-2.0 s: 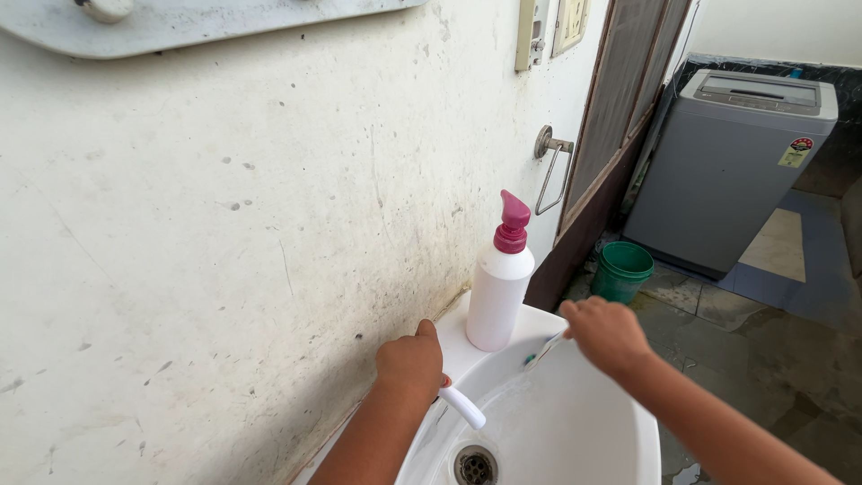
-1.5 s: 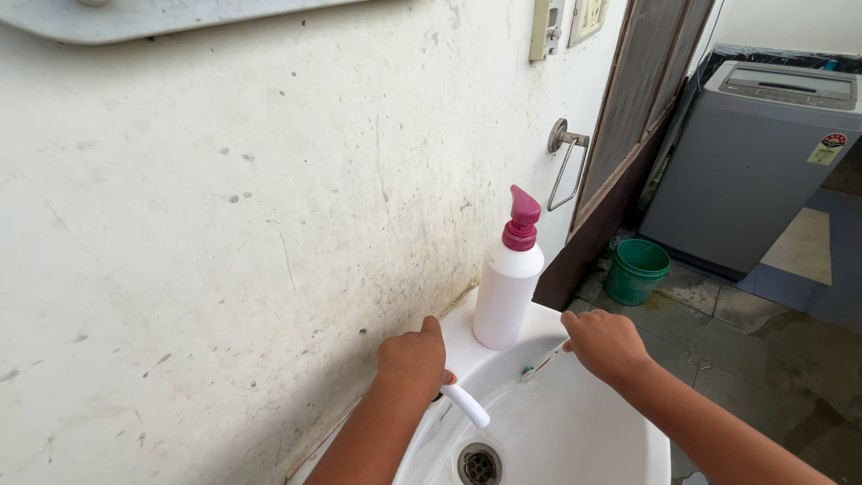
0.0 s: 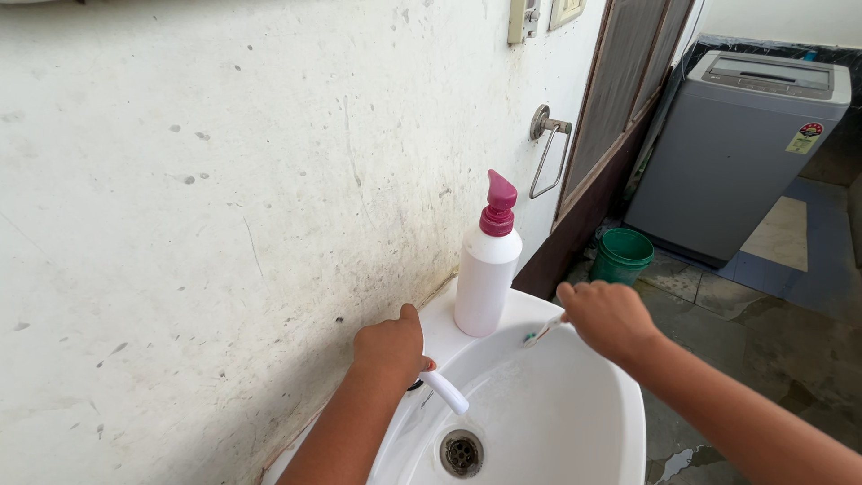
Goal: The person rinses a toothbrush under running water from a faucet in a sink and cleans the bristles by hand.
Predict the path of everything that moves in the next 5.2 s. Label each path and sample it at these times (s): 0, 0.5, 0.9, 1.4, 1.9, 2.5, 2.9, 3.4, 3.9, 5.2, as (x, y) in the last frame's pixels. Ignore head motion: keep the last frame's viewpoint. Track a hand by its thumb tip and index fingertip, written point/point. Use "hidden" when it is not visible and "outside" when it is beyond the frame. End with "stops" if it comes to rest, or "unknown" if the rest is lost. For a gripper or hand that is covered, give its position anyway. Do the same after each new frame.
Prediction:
white toothbrush with green bristles: (551, 325) (553, 321) (550, 321) (556, 313) (565, 315) (575, 331) (587, 337) (568, 342) (547, 356) (545, 349)
right hand: (568, 316)/(578, 302) (565, 316)/(582, 300) (560, 312)/(578, 296) (566, 308)/(588, 292) (575, 310)/(599, 294) (584, 326)/(613, 313) (603, 334)/(626, 325) (582, 336)/(606, 318) (559, 355)/(588, 335) (557, 349)/(585, 335)

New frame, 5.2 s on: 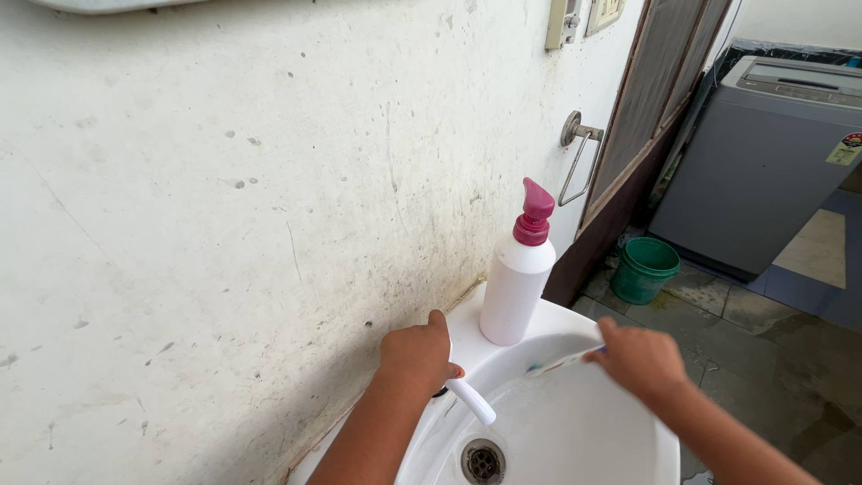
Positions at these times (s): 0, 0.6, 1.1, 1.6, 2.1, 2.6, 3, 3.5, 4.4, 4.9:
white toothbrush with green bristles: (571, 358) (530, 384) (525, 385) (605, 359) (613, 402) (639, 385) (636, 420) (629, 451) (601, 444) (589, 445)
right hand: (583, 359)/(613, 346) (542, 382)/(569, 364) (535, 385)/(557, 360) (624, 359)/(646, 348) (663, 405)/(621, 388) (686, 418)/(639, 383) (696, 461)/(644, 418) (679, 477)/(642, 441) outside/(611, 443) (619, 480)/(606, 442)

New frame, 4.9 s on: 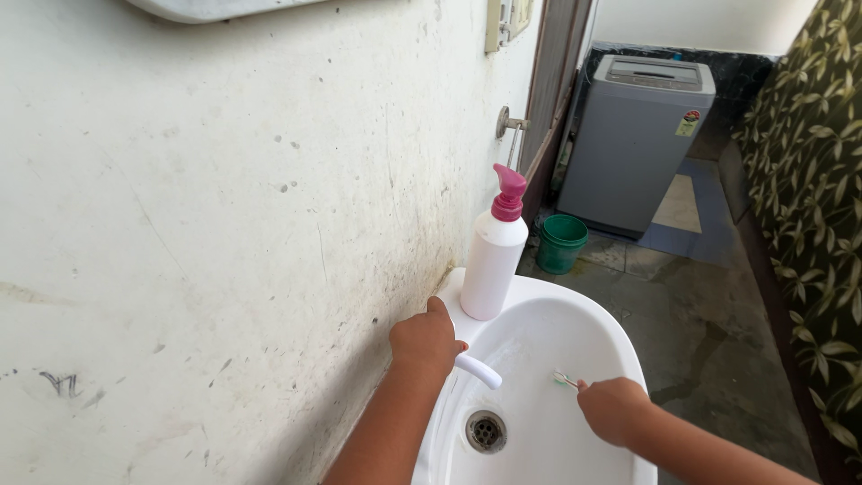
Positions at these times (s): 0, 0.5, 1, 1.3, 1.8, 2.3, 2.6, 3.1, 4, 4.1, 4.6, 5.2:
white toothbrush with green bristles: (572, 384) (584, 378) (583, 367) (586, 401) (565, 418) (540, 406) (521, 422) (521, 445) (509, 453) (522, 422) (525, 441) (504, 424)
left hand: (464, 350)/(430, 322) (467, 348)/(433, 320) (464, 347)/(429, 321) (463, 348)/(431, 321) (444, 361)/(421, 315) (432, 359)/(414, 306) (432, 356)/(414, 307) (436, 358)/(421, 301) (434, 357)/(415, 307) (432, 355)/(414, 304) (433, 349)/(418, 303) (435, 350)/(423, 309)
right hand: (603, 404)/(584, 378) (606, 372)/(590, 375) (618, 375)/(599, 372) (621, 415)/(602, 410) (598, 437)/(594, 430) (565, 438)/(551, 420) (545, 455)/(536, 440) (548, 468)/(548, 464) (543, 467)/(522, 461) (557, 446)/(542, 437) (561, 457)/(540, 450) (542, 459)/(518, 434)

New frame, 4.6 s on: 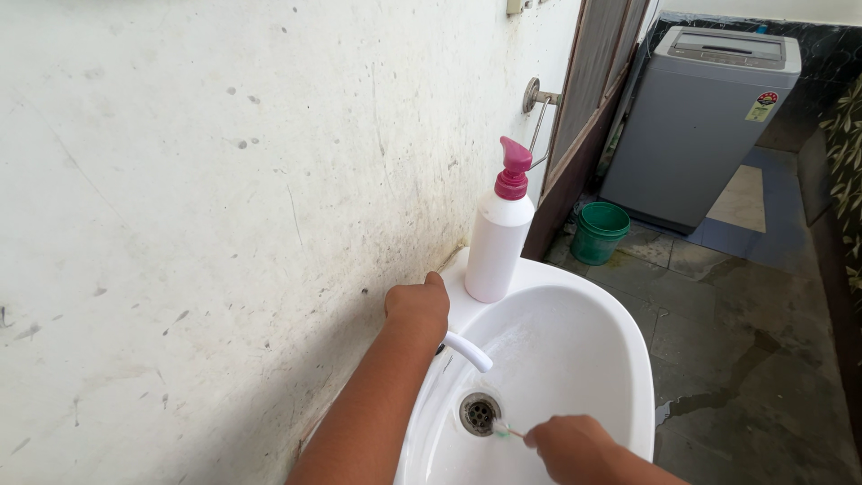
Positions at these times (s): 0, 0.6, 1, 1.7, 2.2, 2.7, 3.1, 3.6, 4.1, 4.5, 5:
white toothbrush with green bristles: (516, 434) (498, 414) (462, 476) (485, 459) (458, 479) outside (465, 437) (467, 449) (484, 473) outside (433, 476)
left hand: (429, 328)/(420, 281) (431, 329)/(425, 288) (428, 332)/(422, 284) (427, 334)/(420, 284) (430, 335)/(423, 284) (426, 337)/(420, 281) (425, 323)/(424, 282) (429, 347)/(417, 298) (440, 340)/(440, 289) (455, 327)/(443, 299) (456, 328)/(444, 297)
right hand: (550, 455)/(531, 445) (531, 454)/(511, 426) outside outside/(501, 470) outside outside (497, 468)/(469, 440) (499, 471)/(472, 455) outside/(491, 483) outside outside

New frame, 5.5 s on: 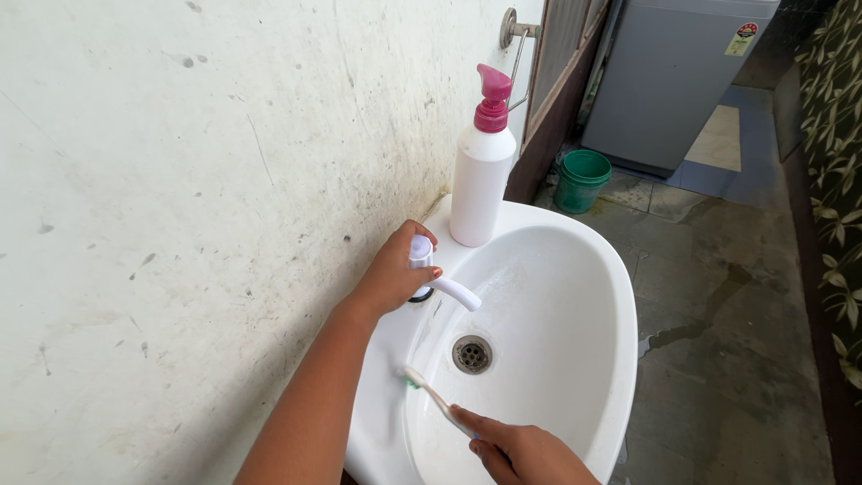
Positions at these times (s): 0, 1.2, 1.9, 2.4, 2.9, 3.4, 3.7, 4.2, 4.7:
white toothbrush with green bristles: (440, 401) (468, 365) (436, 369) (415, 400) (427, 349) (426, 371) (408, 428) (403, 394) (414, 390)
left hand: (440, 271)/(433, 246) (442, 274)/(444, 255) (432, 274)/(441, 256) (437, 279)/(438, 253) (438, 280)/(439, 252) (439, 281)/(442, 266) stops
right hand: (478, 451)/(460, 425) (495, 419)/(483, 386) (449, 427)/(437, 377) (477, 449)/(432, 401) (489, 394)/(438, 359) (498, 405)/(444, 373) (492, 462)/(430, 429) (471, 448)/(421, 397) (473, 431)/(427, 392)

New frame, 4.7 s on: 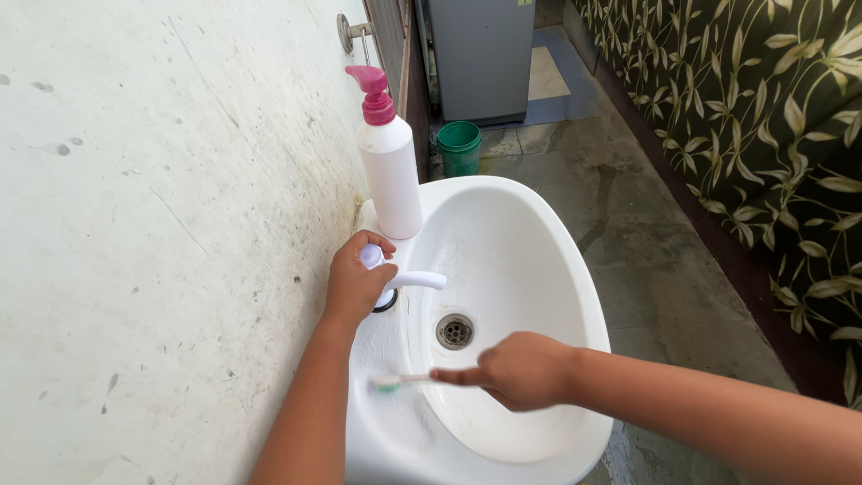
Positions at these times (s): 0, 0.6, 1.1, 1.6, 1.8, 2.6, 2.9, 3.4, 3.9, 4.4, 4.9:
white toothbrush with green bristles: (418, 379) (499, 409) (424, 376) (383, 376) (424, 354) (436, 346) (444, 327) (434, 322) (432, 328) (436, 330) (429, 326)
right hand: (484, 385)/(429, 375) (551, 438)/(516, 412) (444, 419)/(430, 385) (434, 439)/(403, 381) (453, 402)/(436, 359) (464, 371)/(460, 365) (469, 340)/(476, 338) (455, 335)/(467, 338) (453, 340)/(463, 339) (454, 334)/(465, 333) (440, 323)/(460, 343)

